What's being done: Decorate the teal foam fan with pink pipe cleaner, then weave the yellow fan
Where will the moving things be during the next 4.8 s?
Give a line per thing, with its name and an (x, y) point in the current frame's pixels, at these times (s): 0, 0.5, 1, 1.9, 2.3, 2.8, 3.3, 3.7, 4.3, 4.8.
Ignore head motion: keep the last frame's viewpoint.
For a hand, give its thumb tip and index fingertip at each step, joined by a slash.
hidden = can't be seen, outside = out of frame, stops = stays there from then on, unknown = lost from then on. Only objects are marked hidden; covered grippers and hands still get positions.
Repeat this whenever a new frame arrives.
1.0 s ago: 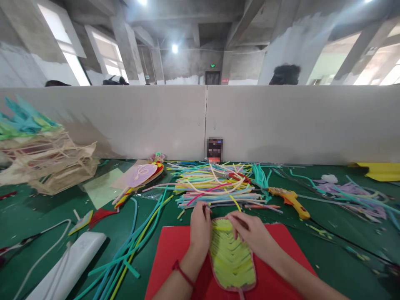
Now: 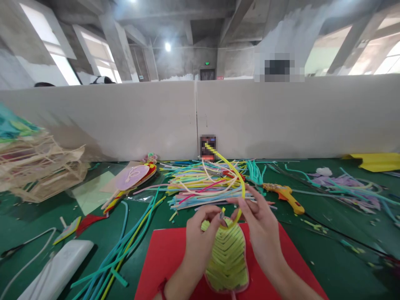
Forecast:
yellow pipe cleaner: (241, 178) (243, 162) (248, 169) (243, 159) (234, 163) (237, 158) (231, 161) (225, 162) (213, 167) (206, 161)
left hand: (220, 213)/(222, 213) (220, 191)/(215, 201) (223, 192)/(220, 199) (222, 200)/(219, 208) (228, 208)/(227, 215) (233, 212)/(234, 220) (221, 207)/(222, 215) (220, 190)/(220, 197) (214, 202)/(221, 205) (219, 196)/(224, 201)
right hand: (240, 201)/(242, 189) (236, 182)/(231, 186) (229, 185)/(223, 186) (233, 181)/(226, 186) (233, 183)/(227, 188) (234, 183)/(228, 189) (231, 184)/(228, 192) (228, 186)/(226, 189) (222, 193)/(224, 200) (228, 189)/(228, 195)

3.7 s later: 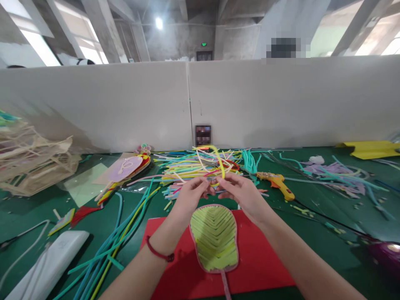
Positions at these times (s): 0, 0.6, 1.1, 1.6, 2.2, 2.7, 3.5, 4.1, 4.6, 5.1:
yellow pipe cleaner: (216, 152) (205, 157) (197, 151) (191, 171) (193, 155) (191, 162) (191, 165) (188, 177) (193, 171) (192, 175)
left hand: (211, 181)/(212, 188) (206, 192)/(212, 195) (211, 187)/(215, 191) (214, 203)/(216, 210) (213, 187)/(214, 195) (211, 190)/(212, 200) (209, 191)/(212, 192) (209, 192)/(210, 198) (213, 187)/(215, 193) (217, 194)/(213, 194)
right hand: (219, 177)/(217, 180) (213, 183)/(215, 190) (219, 180)/(219, 185) (214, 193)/(218, 201) (217, 181)/(217, 185) (215, 183)/(217, 191) (213, 186)/(213, 188) (214, 187)/(212, 188) (218, 183)/(219, 189) (218, 190)/(219, 195)

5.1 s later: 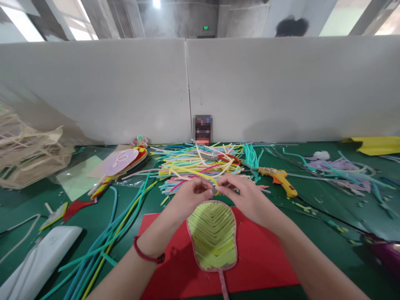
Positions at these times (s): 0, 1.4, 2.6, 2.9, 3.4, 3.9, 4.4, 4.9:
yellow pipe cleaner: (189, 171) (183, 189) (202, 192) (199, 201) (209, 210) (186, 211) (176, 230) (175, 242)
left hand: (216, 192)/(212, 190) (223, 194)/(214, 198) (204, 209)/(203, 200) (204, 221)/(203, 215) (205, 236)/(205, 229) (213, 223)/(216, 216) (219, 221)/(219, 217) unknown
right hand: (217, 187)/(218, 192) (222, 197)/(220, 200) (239, 204)/(234, 204) (239, 216)/(236, 219) (270, 232)/(260, 232) (226, 212)/(222, 204) (221, 223)/(220, 226) (227, 236)/(227, 237)

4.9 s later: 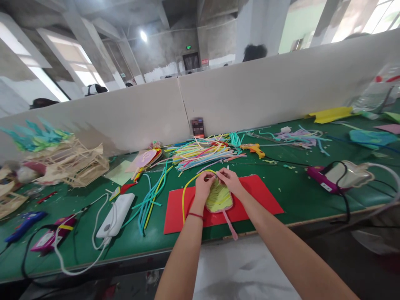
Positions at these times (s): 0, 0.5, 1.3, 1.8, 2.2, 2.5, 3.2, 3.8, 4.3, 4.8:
yellow pipe cleaner: (189, 182) (190, 181) (197, 187) (198, 193) (200, 197) (200, 198) (200, 199) stops

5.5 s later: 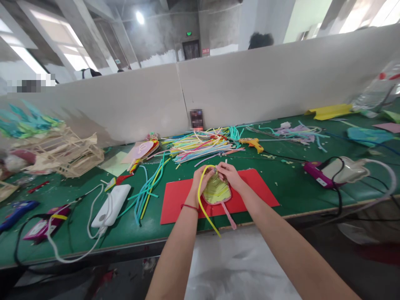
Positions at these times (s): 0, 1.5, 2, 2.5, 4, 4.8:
yellow pipe cleaner: (199, 190) (193, 176) (202, 149) (201, 148) (217, 141) (203, 146)
left hand: (217, 170)/(215, 171) (217, 173)/(217, 178) (220, 173)/(220, 173) (219, 174)/(220, 180) (212, 166)/(213, 166) (217, 172)/(217, 178)

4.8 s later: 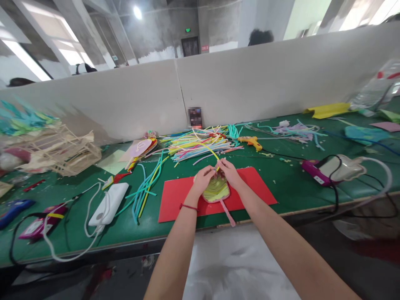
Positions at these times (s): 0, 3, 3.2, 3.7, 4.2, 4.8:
yellow pipe cleaner: (201, 144) (197, 155) (194, 150) (197, 149) (197, 153) (230, 142)
left hand: (215, 170)/(215, 176) (220, 173)/(220, 181) (220, 171)/(221, 178) (217, 170)/(218, 177) (218, 173)/(218, 179) (206, 164)/(208, 169)
right hand: (216, 161)/(218, 168) (214, 164)/(212, 162) (215, 163)/(212, 162) (216, 161)/(214, 165) (214, 163)/(212, 162) (211, 167)/(213, 168)

